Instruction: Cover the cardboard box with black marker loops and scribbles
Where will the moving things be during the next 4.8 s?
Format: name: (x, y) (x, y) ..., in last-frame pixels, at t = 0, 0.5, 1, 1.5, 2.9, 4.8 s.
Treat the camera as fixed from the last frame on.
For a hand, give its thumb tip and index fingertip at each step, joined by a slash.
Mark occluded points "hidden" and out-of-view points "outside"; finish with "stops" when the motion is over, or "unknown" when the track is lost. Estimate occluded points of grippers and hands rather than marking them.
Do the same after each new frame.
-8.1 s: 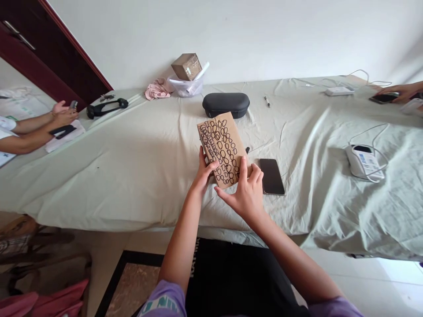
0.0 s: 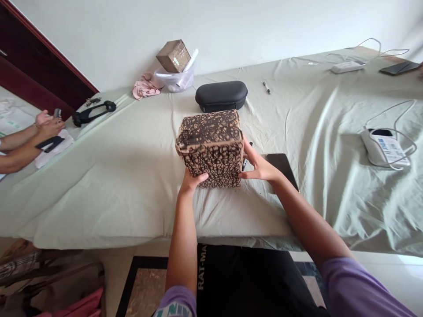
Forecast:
scribbled cardboard box: (211, 149) (215, 151) (212, 151) (218, 153) (230, 153) hidden
black marker: (246, 159) (247, 157) (252, 135) (251, 139) (259, 124) (291, 92)
left hand: (210, 173)/(203, 157) (199, 160)/(199, 150) (199, 161)/(197, 149) (205, 166)/(199, 147) (214, 182)/(205, 149) unknown
right hand: (238, 174)/(238, 132) (253, 155)/(246, 154) (249, 142)/(249, 145) (247, 144)/(250, 147) (247, 141)/(245, 138) (252, 83)/(262, 93)

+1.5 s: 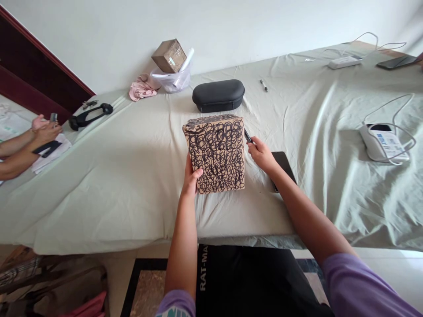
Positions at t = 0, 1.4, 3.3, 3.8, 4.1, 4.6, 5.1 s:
scribbled cardboard box: (215, 153) (228, 153) hidden (220, 140) stops
black marker: (249, 138) (257, 122) (287, 89) (272, 126) (264, 167) (251, 175) (253, 175)
left hand: (203, 167)/(197, 148) (213, 182)/(203, 149) unknown
right hand: (245, 143)/(248, 146) (245, 140)/(242, 137) (247, 82)/(258, 91) (279, 113)/(266, 120) (263, 166)/(257, 162) (249, 177)/(244, 167) (250, 195)/(244, 156)

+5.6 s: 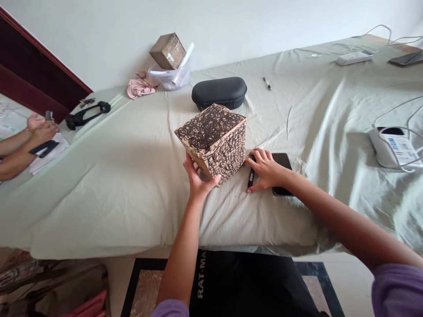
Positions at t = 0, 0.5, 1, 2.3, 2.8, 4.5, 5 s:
black marker: (251, 176) (250, 177) (241, 181) (255, 173) (251, 161) stops
black smartphone: (283, 173) (283, 173) (283, 173) (283, 173) (283, 173) (202, 180) (202, 181)
right hand: (246, 192)/(245, 162) (257, 168)/(250, 165) (254, 176)/(256, 178) (250, 159)/(245, 164) (245, 140)/(243, 143) (209, 153)/(175, 153) (208, 149)/(175, 160)

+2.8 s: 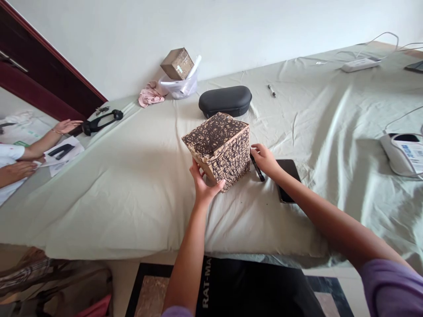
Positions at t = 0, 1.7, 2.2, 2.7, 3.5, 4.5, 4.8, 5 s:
scribbled cardboard box: (218, 150) hidden hidden (209, 151) (213, 150) (232, 143) (234, 125) (231, 127)
black smartphone: (289, 179) (211, 186) (212, 187) (254, 141) (272, 148) (270, 137) stops
right hand: (251, 146)/(249, 149) (218, 160)/(186, 160) (217, 156)/(186, 167) (264, 107)/(254, 112) (269, 141)/(270, 141) (235, 140)/(246, 121) (234, 138)/(239, 102) (235, 141)/(245, 94)

